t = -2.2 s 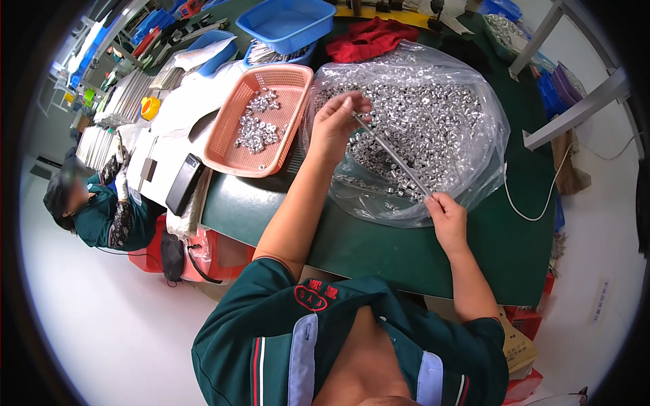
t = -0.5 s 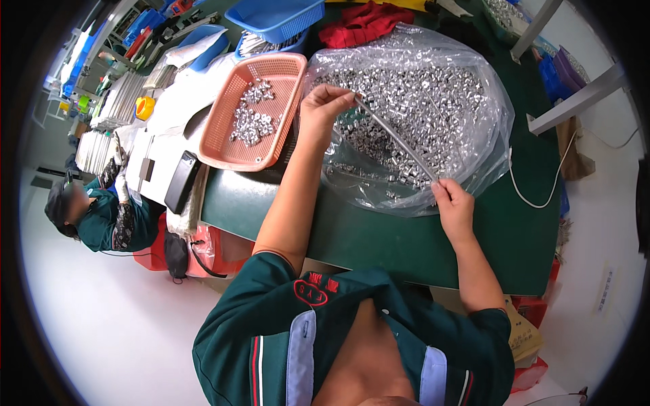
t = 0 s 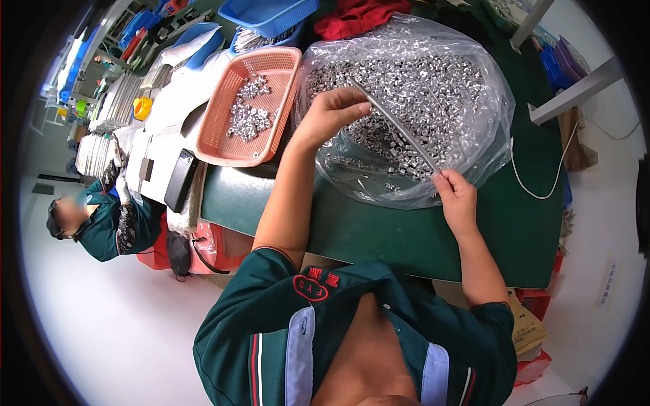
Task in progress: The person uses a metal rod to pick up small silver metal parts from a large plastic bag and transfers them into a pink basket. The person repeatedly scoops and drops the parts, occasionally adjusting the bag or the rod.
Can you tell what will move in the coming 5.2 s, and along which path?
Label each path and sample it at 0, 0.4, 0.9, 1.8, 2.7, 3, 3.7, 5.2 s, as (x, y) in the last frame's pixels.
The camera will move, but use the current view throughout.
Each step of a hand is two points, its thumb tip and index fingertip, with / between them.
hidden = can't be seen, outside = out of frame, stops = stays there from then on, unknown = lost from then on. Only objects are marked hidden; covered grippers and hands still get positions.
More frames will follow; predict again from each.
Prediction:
thin metal rod: (400, 128) (410, 130) (412, 114) (400, 121) (427, 111) (430, 111) (414, 124) (442, 130)
left hand: (366, 107)/(369, 101) (339, 124)/(343, 120) (359, 99)/(355, 94) (312, 190)/(311, 183) (300, 197)/(300, 189) (299, 197)/(298, 189) (298, 196)/(298, 189) (302, 205)/(303, 194)
right hand: (435, 176)/(437, 177) (441, 176)/(443, 176) (447, 165)/(447, 171) (430, 167)/(430, 178) (451, 160)/(448, 171) (452, 158)/(450, 169) (433, 172)/(433, 177) (444, 173)/(443, 179)

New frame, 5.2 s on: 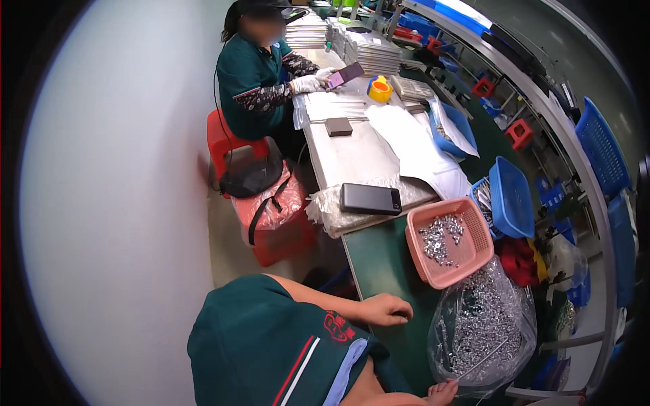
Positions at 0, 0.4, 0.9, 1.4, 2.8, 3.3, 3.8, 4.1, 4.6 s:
thin metal rod: (481, 360) (480, 350) (480, 334) (464, 333) (467, 338) (469, 335) (473, 334) (472, 330) (475, 337)
left hand: (404, 322)/(409, 317) (410, 324)/(414, 317) (487, 311)/(486, 310) (478, 303)/(480, 304) (482, 317)/(478, 313) (482, 317)/(480, 313) (434, 252)/(441, 223) (370, 112)/(359, 92) (420, 320)/(426, 310)
right hand: (458, 378)/(453, 379) (452, 380)/(444, 380) (461, 373)/(455, 376) (453, 373)/(450, 374) (455, 375)/(450, 377) (456, 372)/(449, 375) (457, 370)/(450, 373) (459, 364)/(452, 368) (460, 369)/(454, 373)

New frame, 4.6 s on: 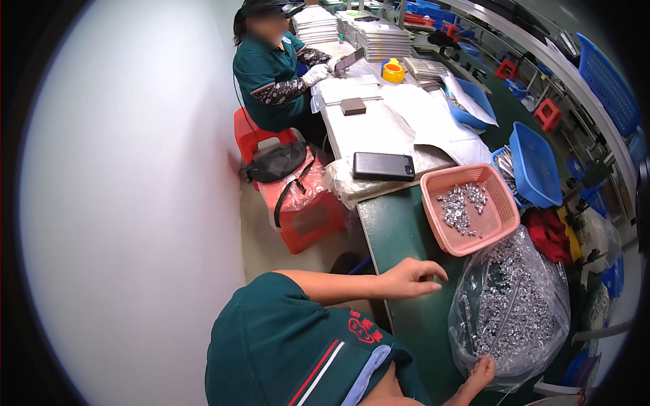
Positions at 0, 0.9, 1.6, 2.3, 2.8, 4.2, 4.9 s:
thin metal rod: (504, 319) (510, 320) (514, 317) (517, 318) (518, 320) (515, 333) (508, 326)
left hand: (437, 288)/(444, 278) outside outside outside outside (420, 276)/(423, 272) (422, 273)/(424, 268)
right hand: (487, 356)/(480, 360) (492, 354)/(483, 359) (494, 353)/(485, 357) (496, 355)/(487, 358) (497, 355)/(488, 359) (490, 362)/(493, 361) (491, 366)/(486, 367)

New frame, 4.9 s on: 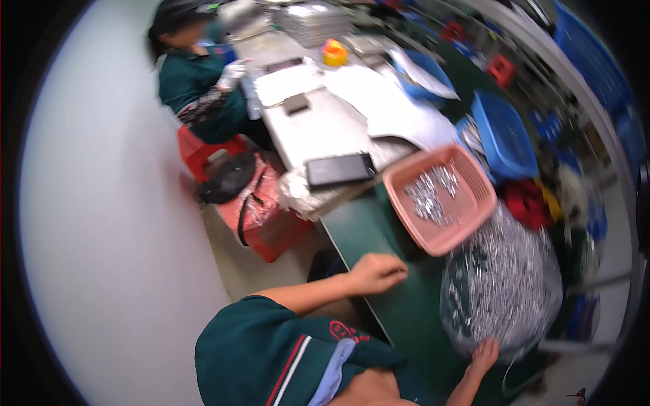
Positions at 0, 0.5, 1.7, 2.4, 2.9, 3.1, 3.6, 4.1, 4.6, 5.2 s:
thin metal rod: (500, 297) (500, 294) (485, 290) (483, 293) (482, 289) (479, 289) (480, 293) (503, 260) (470, 261) (544, 315)
left hand: (403, 277)/(404, 271) (455, 307)/(461, 302) (487, 242)/(492, 243) (494, 251)/(493, 258) (487, 237)/(488, 238) (485, 236)/(487, 233) (491, 249)/(495, 245) (493, 290)/(489, 298) (472, 228)/(469, 250) (498, 266)/(492, 265)
right hand: (491, 337)/(486, 340) (484, 336)/(477, 337) (478, 334)/(472, 337) (479, 337)/(477, 338) (476, 336)/(472, 338) (475, 336)/(472, 338) (474, 336)/(471, 337) (489, 312)/(482, 315) (474, 292)/(464, 295) (506, 347)/(496, 350)

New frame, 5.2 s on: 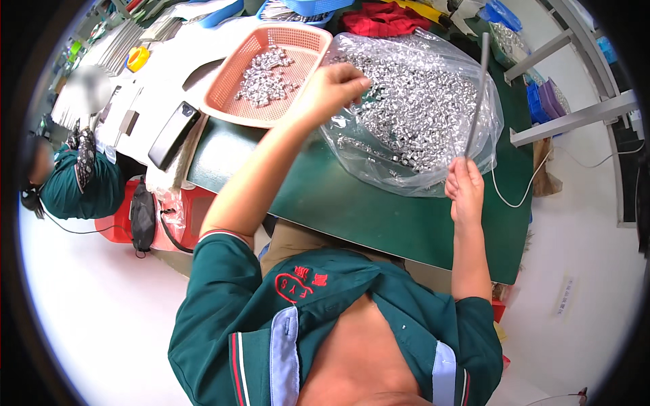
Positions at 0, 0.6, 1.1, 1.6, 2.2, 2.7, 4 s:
thin metal rod: (478, 99) (425, 100) (407, 123) (381, 124) (387, 122) (391, 120) (400, 118)
left hand: (366, 83)/(363, 89) (364, 110)/(364, 105) (349, 81)/(352, 84) (338, 80)/(346, 79) (341, 78)/(347, 81) (375, 100)/(378, 104) (354, 78)/(361, 80)
right hand: (460, 159)/(452, 169) (429, 156)/(427, 170) (424, 164)/(427, 175) (425, 166)/(423, 173) (429, 163)/(431, 165) (426, 164)/(426, 168) (438, 162)/(436, 164)

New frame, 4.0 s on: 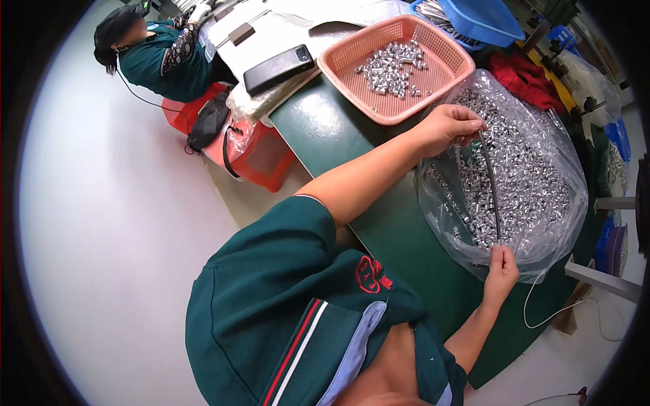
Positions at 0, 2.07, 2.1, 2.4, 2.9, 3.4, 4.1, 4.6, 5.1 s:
left hand: (479, 125)/(483, 130) (472, 114)/(481, 120) (472, 114)/(480, 121) (473, 115)/(478, 126) (489, 170)/(490, 165) (454, 161)/(459, 154) (469, 120)/(477, 120) (474, 126)/(474, 127) (465, 159)/(471, 153)

